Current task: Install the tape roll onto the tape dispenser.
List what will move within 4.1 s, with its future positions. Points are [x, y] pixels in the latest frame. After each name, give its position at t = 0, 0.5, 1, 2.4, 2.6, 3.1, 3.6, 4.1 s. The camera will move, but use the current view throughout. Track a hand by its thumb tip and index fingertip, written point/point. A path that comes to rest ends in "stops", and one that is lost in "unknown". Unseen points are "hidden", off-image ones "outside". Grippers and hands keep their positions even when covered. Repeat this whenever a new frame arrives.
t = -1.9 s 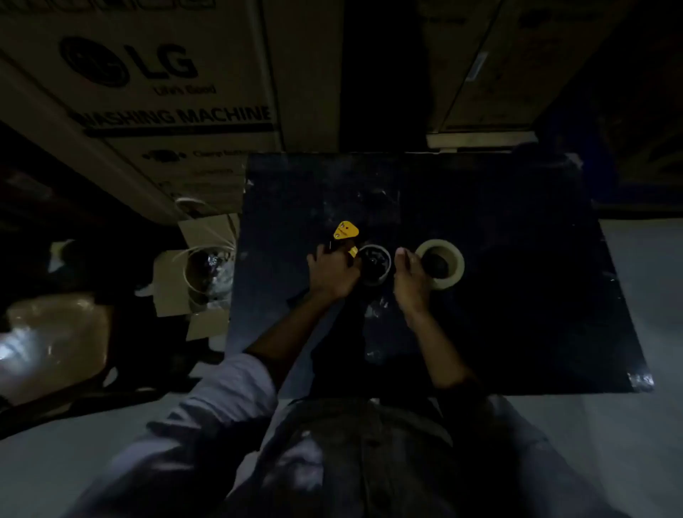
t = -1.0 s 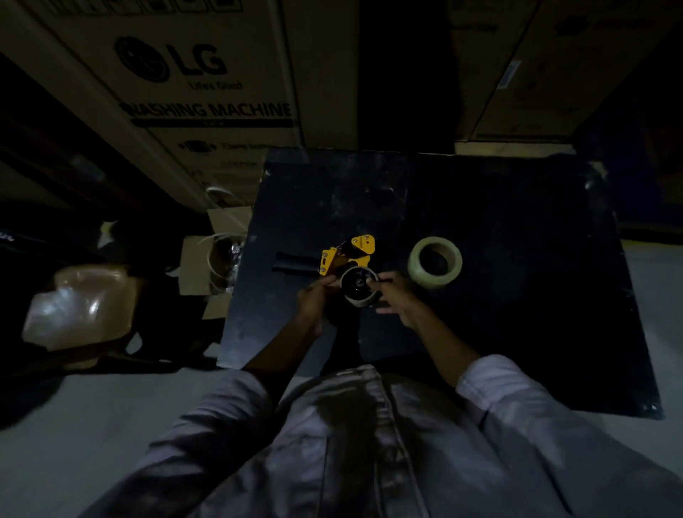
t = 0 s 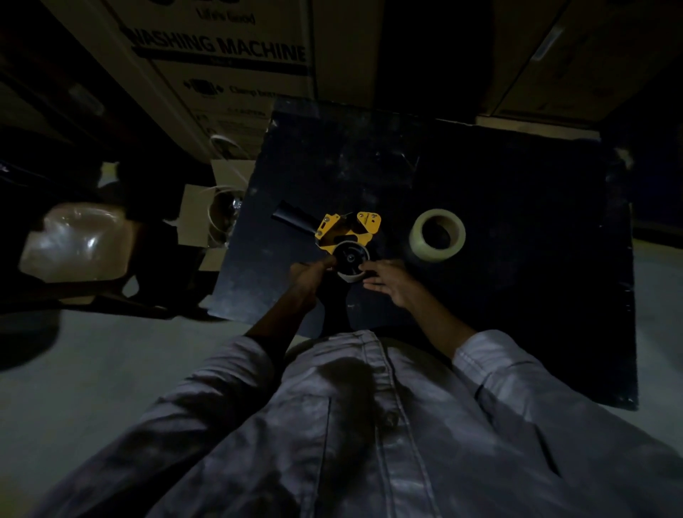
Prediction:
yellow and black tape dispenser: [343, 239] [342, 245] [343, 251] stops
empty white tape core: [351, 262] [347, 269] [349, 275] stops
left hand: [338, 257]/[334, 269] [334, 266]/[329, 273] [337, 274]/[331, 278] [345, 269]/[341, 275] [348, 271]/[342, 279] [333, 280]/[334, 283] [332, 281]/[338, 283] [333, 278]/[338, 278]
right hand: [359, 263]/[363, 265] [351, 269]/[358, 271] [354, 277]/[364, 274] [350, 266]/[358, 267] [351, 265]/[367, 264] [349, 269]/[356, 266] stops

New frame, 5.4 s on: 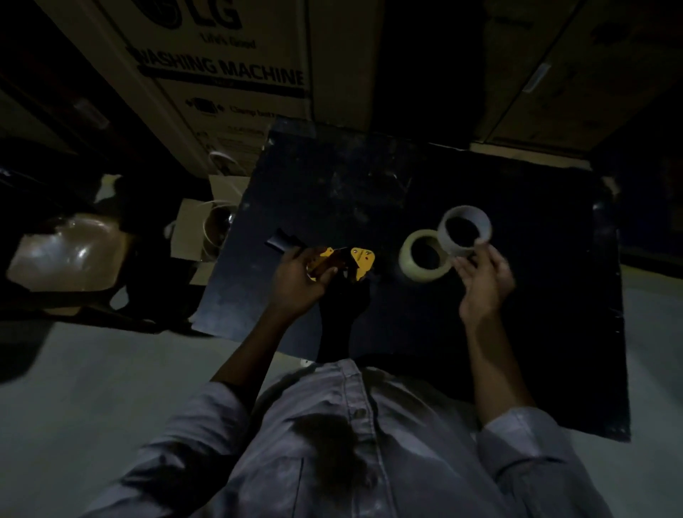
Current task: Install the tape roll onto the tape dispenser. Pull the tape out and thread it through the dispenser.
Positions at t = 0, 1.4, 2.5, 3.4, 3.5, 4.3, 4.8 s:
empty white tape core: [464, 231] [489, 295] stops
roll of clear packing tape: [426, 255] [417, 237] [338, 291] [340, 297] [340, 297] [341, 297] [349, 298]
left hand: [333, 265]/[323, 247] [349, 252]/[339, 240] [320, 281]/[321, 281] [328, 284]/[322, 293] [328, 284]/[322, 293] [338, 271]/[341, 258] [349, 250]/[332, 244]
right hand: [477, 240]/[480, 245] [417, 262]/[418, 246] [350, 285]/[354, 271] [352, 298]/[357, 289] [354, 300]/[358, 291] [349, 291]/[357, 276] [362, 291]/[373, 259]

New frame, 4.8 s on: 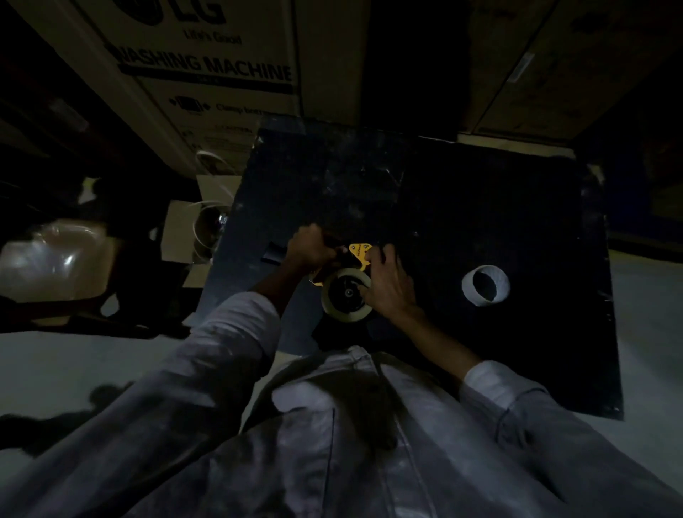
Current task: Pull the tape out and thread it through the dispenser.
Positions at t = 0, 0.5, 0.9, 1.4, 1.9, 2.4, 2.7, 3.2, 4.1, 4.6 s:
left hand: [346, 247]/[328, 241] [338, 249]/[327, 243] [328, 233]/[319, 235] [338, 269]/[336, 263] [342, 276]/[337, 266] [349, 301]/[345, 264] [333, 313]/[334, 301] [330, 304]/[332, 297] [347, 307]/[339, 306] [341, 291]/[334, 301]
right hand: [361, 288]/[370, 255] [363, 288]/[356, 244] [362, 288]/[356, 245] [363, 288]/[357, 247] [371, 279]/[377, 251] [364, 278]/[366, 267] [342, 312]/[355, 271] [336, 316]/[354, 267] [345, 300]/[339, 274] [374, 289]/[360, 269]

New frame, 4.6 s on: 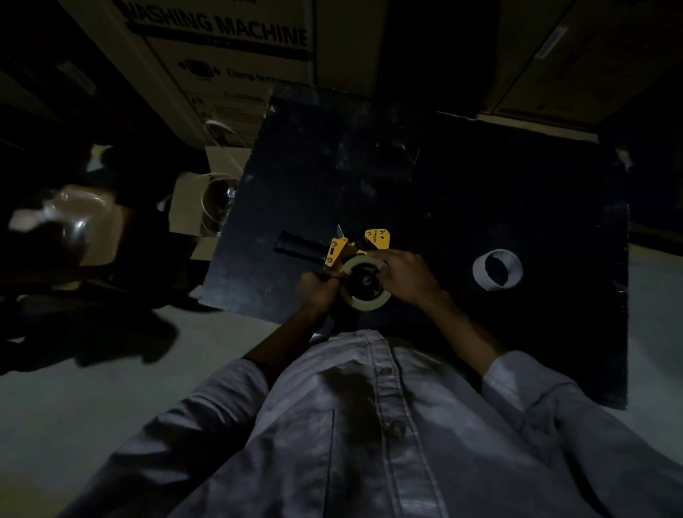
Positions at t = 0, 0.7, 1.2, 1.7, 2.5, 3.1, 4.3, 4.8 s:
roll of clear packing tape: [365, 283] [364, 284] [364, 282] [355, 282] [356, 281] [356, 279] [356, 280] [351, 283]
left hand: [349, 269]/[342, 278] [348, 273]/[345, 277] [349, 270]/[341, 279] [346, 264]/[335, 273] [346, 262]/[338, 270] [350, 288]/[344, 293] [367, 285]/[332, 256] [369, 276]/[333, 227]
right hand: [383, 268]/[370, 247] [395, 285]/[394, 281] [397, 278]/[395, 276] [385, 285]/[387, 282] [387, 291]/[385, 282] [373, 281]/[386, 283] [388, 284]/[385, 280] [380, 264]/[382, 259]

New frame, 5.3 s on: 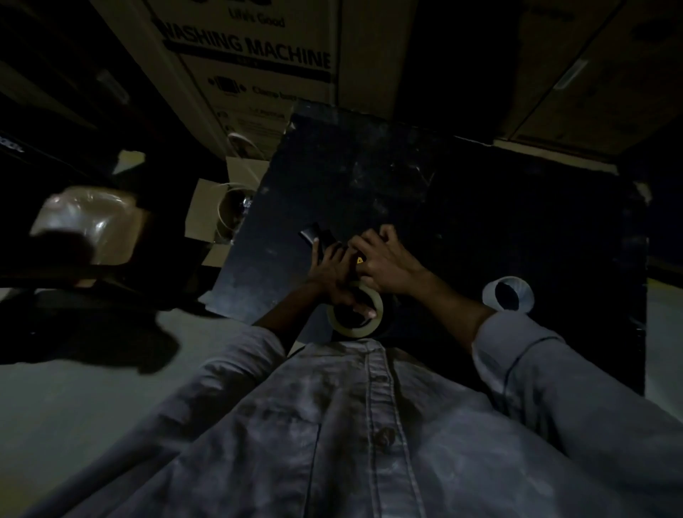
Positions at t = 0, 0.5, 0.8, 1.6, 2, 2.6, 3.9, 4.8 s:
yellow and black tape dispenser: [355, 277] [369, 281] [370, 281] [369, 279] [369, 278] [368, 278] [368, 281] [386, 253]
roll of clear packing tape: [355, 310] [362, 313] [364, 313] [365, 312] [367, 312] [367, 310] [380, 312] [420, 260]
left hand: [375, 309]/[358, 242] [376, 308]/[358, 248] [378, 309]/[361, 251] [380, 304]/[361, 255] [368, 299]/[366, 250] [346, 287]/[355, 257] [352, 298]/[357, 261] [392, 281]/[387, 270]
right hand: [366, 276]/[366, 268] [371, 255]/[378, 249] [394, 240]/[397, 235] [410, 252]/[416, 247] [413, 254]/[413, 253] [415, 264]/[413, 264] [421, 266]/[409, 257] [392, 308]/[398, 299]

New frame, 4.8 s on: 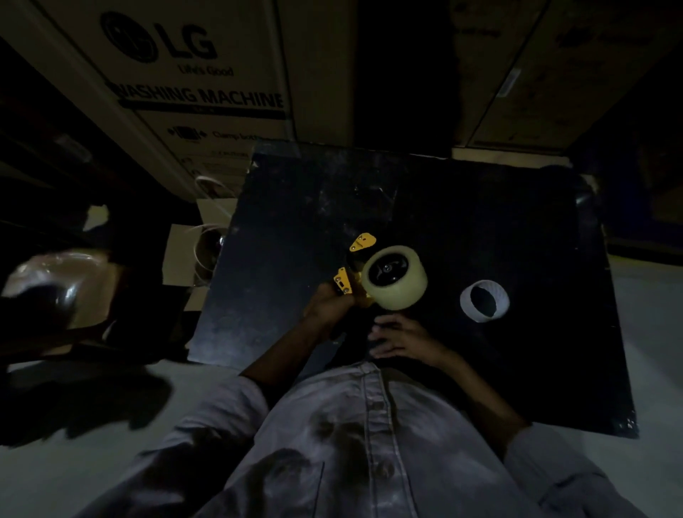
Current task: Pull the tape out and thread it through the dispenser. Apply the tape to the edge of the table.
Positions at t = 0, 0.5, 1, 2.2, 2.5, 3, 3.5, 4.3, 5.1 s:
yellow and black tape dispenser: [360, 276] [373, 262] [372, 266] [438, 230] [447, 212] [399, 279] [405, 273] [404, 269] [402, 284]
roll of clear packing tape: [394, 278] [399, 228] [397, 236] [465, 181] [481, 157] [417, 243] [425, 239] [426, 230] [417, 256]
left hand: [369, 302]/[364, 292] [398, 263]/[404, 268] [331, 246]/[359, 270] [376, 201]/[384, 208] [384, 170]/[392, 179] [365, 235]/[365, 246] [339, 245]/[345, 245] [375, 258]/[379, 273] [375, 230]/[374, 251]
right hand: [374, 329]/[379, 318] [384, 266]/[368, 265] [404, 261]/[362, 301] [484, 223]/[449, 263] [490, 207]/[464, 256] [418, 279]/[408, 326] [422, 270]/[400, 295] [428, 266]/[404, 293] [412, 288]/[398, 308]

